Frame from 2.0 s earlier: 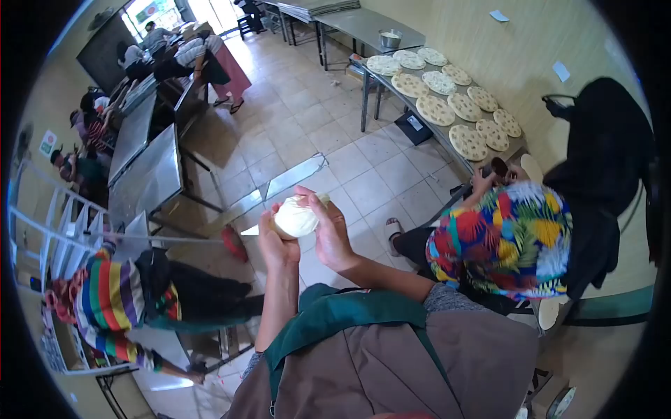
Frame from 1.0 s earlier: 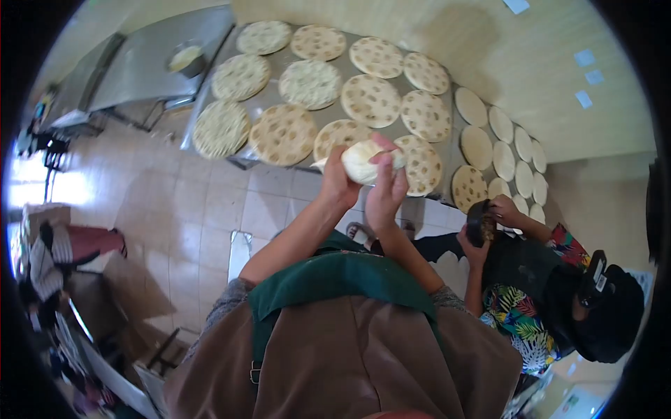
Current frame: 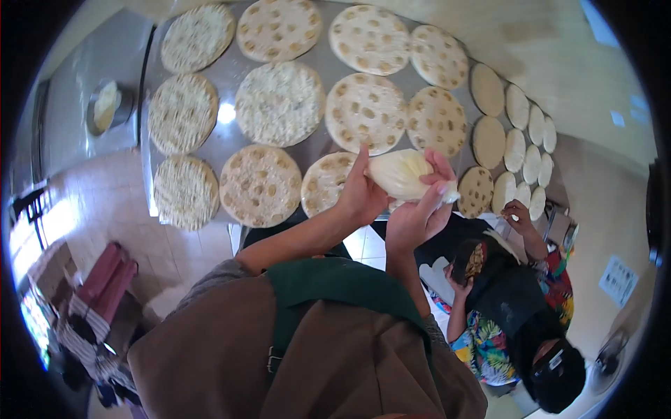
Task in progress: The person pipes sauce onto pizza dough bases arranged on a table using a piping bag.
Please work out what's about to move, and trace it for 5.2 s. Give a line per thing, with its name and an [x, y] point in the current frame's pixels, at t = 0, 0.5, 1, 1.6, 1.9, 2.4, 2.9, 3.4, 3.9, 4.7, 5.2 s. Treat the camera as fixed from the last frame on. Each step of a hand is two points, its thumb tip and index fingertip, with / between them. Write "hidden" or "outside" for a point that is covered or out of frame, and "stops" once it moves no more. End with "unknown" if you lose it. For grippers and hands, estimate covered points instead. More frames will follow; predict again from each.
piping bag of white sauce: [402, 174] [245, 203] [231, 200] [231, 183] [231, 235] [236, 241] [244, 240] [254, 230] [261, 210] [267, 216] [275, 226]
left hand: [368, 151]/[393, 166] [236, 174]/[239, 185] [232, 180]/[241, 174] [232, 169]/[243, 159] [247, 219]/[248, 208] [241, 222]/[252, 220] [245, 218]/[258, 215] [254, 211]/[266, 207] [256, 194]/[268, 194] [266, 200]/[277, 197] [270, 204]/[281, 203]
right hand: [446, 186]/[426, 179] [243, 210]/[247, 210] [211, 196]/[216, 199] [210, 175]/[211, 179] [219, 213]/[217, 212] [227, 215]/[226, 214] [235, 211]/[234, 211] [244, 203]/[243, 205] [252, 186]/[249, 189] [262, 190]/[261, 193] [276, 197]/[277, 212]

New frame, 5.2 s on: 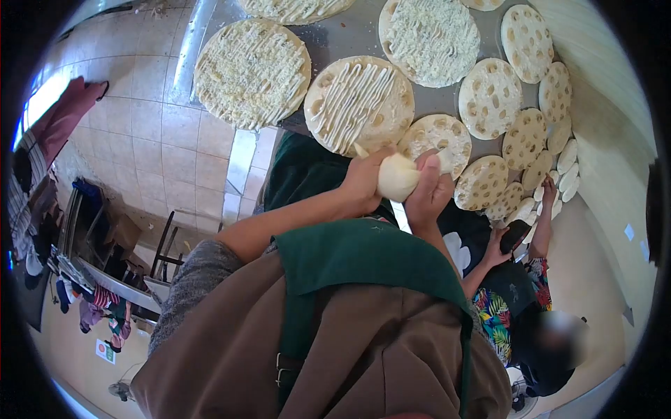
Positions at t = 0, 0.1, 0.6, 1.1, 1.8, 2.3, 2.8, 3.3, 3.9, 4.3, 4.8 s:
piping bag of white sauce: [397, 177] [417, 155] [390, 184] [391, 193] [438, 145] [441, 152] [442, 157] [414, 150] [390, 129] [341, 162] [361, 151]
left hand: [391, 144]/[398, 147] [406, 121]/[413, 128] [390, 153]/[400, 155] [389, 169]/[395, 167] [417, 122]/[426, 129] [421, 124]/[430, 133] [420, 133]/[428, 140] [384, 120]/[399, 130] [369, 87]/[387, 97] [340, 119]/[350, 119] [360, 108]/[371, 113]
right hand: [438, 156]/[422, 168] [460, 138]/[440, 148] [427, 157]/[415, 163] [427, 168]/[414, 176] [468, 142]/[454, 144] [474, 144]/[455, 148] [478, 150]/[461, 156] [451, 134]/[434, 141] [436, 106]/[414, 121] [377, 121]/[363, 132] [404, 125]/[387, 137]

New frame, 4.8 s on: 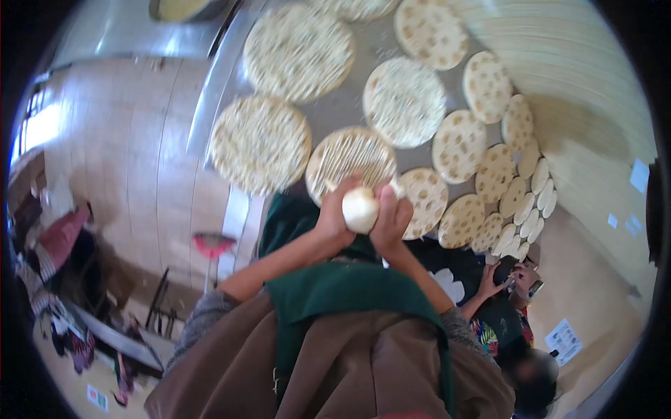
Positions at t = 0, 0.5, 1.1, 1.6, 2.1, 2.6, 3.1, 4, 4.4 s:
piping bag of white sauce: [360, 209] [475, 36] [464, 18] [510, 42] [477, 34] [454, 36] [456, 47] [468, 45] [479, 27]
left hand: [355, 175]/[364, 178] [447, 8]/[450, 22] outside/[445, 12] outside [450, 6]/[459, 18] [431, 19]/[441, 25] [438, 29]/[447, 34] [448, 30]/[457, 37] [456, 16]/[466, 24]
right hand: [392, 187]/[380, 197] [512, 31]/[494, 32] [492, 12]/[480, 17] [551, 49]/[531, 46] [517, 25]/[498, 25] [488, 12]/[476, 21] [491, 21]/[478, 32] [498, 26]/[488, 41] [506, 15]/[498, 27]

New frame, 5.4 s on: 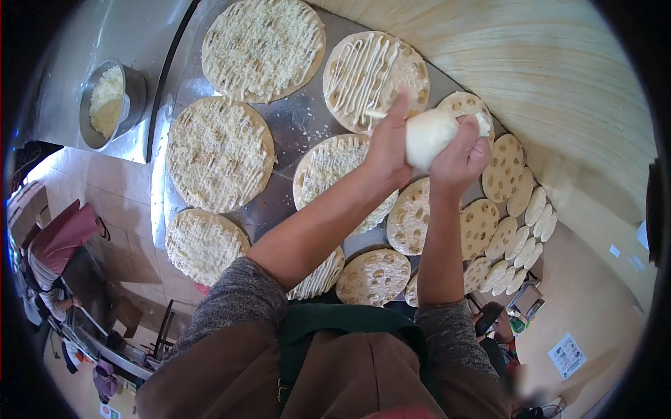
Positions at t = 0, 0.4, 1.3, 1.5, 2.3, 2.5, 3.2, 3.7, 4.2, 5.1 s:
piping bag of white sauce: [430, 138] [462, 88] [428, 168] [452, 117] [451, 143] [449, 152] [474, 114] [473, 126] [461, 220] [441, 270]
left hand: [406, 103]/[428, 116] [422, 53]/[436, 70] [396, 127]/[409, 140] [413, 89]/[427, 102] [417, 111]/[422, 124] [415, 116]/[423, 130] [435, 87]/[443, 101] [438, 97]/[445, 111] [463, 190]/[467, 196] [436, 237]/[436, 236]
right hand: [468, 122]/[446, 129] [496, 72]/[479, 86] [469, 129]/[456, 151] [485, 100]/[471, 122] [492, 125]/[476, 140] [483, 131]/[472, 150] [510, 107]/[494, 125] [506, 117]/[493, 138] [490, 222]/[468, 220] [472, 262]/[458, 272]

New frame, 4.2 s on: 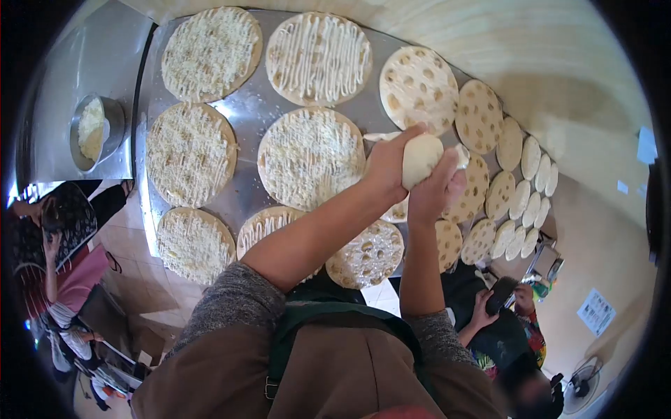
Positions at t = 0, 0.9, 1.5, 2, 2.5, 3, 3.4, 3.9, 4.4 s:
piping bag of white sauce: [421, 159] [422, 224] [426, 200] [427, 201] [433, 190] [439, 192] [440, 208] [436, 231] [435, 246]
left hand: [415, 127]/[424, 134] [409, 190]/[411, 191] [420, 182]/[417, 179] [419, 182]/[416, 177] [417, 169]/[420, 176] [420, 172]/[426, 180] [422, 183]/[429, 190] [421, 205]/[427, 209] [421, 217]/[426, 222]
right hand: [451, 150]/[429, 156] [451, 205]/[440, 221] [453, 189]/[444, 210] [454, 192]/[445, 212] [459, 181]/[450, 201] [465, 181]/[456, 199] [466, 193]/[458, 211] [461, 211]/[455, 230] [461, 222]/[453, 238]

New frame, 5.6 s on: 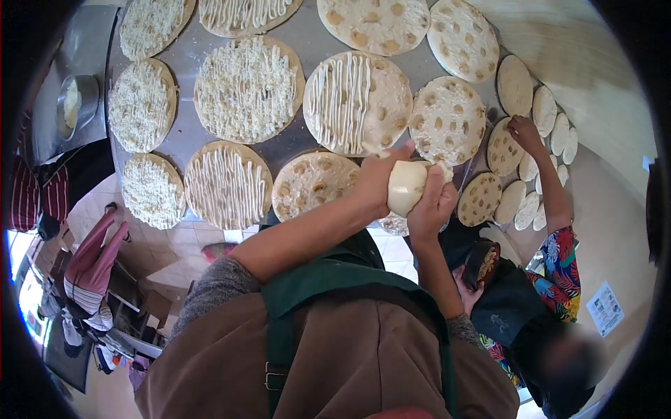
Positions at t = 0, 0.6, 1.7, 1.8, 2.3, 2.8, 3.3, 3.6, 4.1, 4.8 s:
piping bag of white sauce: [407, 186] [410, 191] [418, 184] [432, 141] [435, 140] [442, 142] [448, 140] [437, 181] [477, 158] [488, 163]
left hand: [407, 142]/[414, 160] [390, 150]/[403, 159] [398, 147]/[410, 156] [405, 110]/[419, 123] [410, 113]/[423, 120] [415, 112]/[428, 122] [422, 112]/[434, 121] [418, 143]/[429, 154] [482, 135]/[492, 143] [483, 132]/[487, 136]
right hand: [435, 167]/[418, 182] [435, 157]/[428, 174] [446, 155]/[439, 176] [458, 120]/[451, 144] [465, 120]/[453, 142] [470, 123]/[463, 143] [477, 123]/[468, 147] [470, 152]/[459, 172] [513, 150]/[494, 155] [534, 164]/[515, 142]

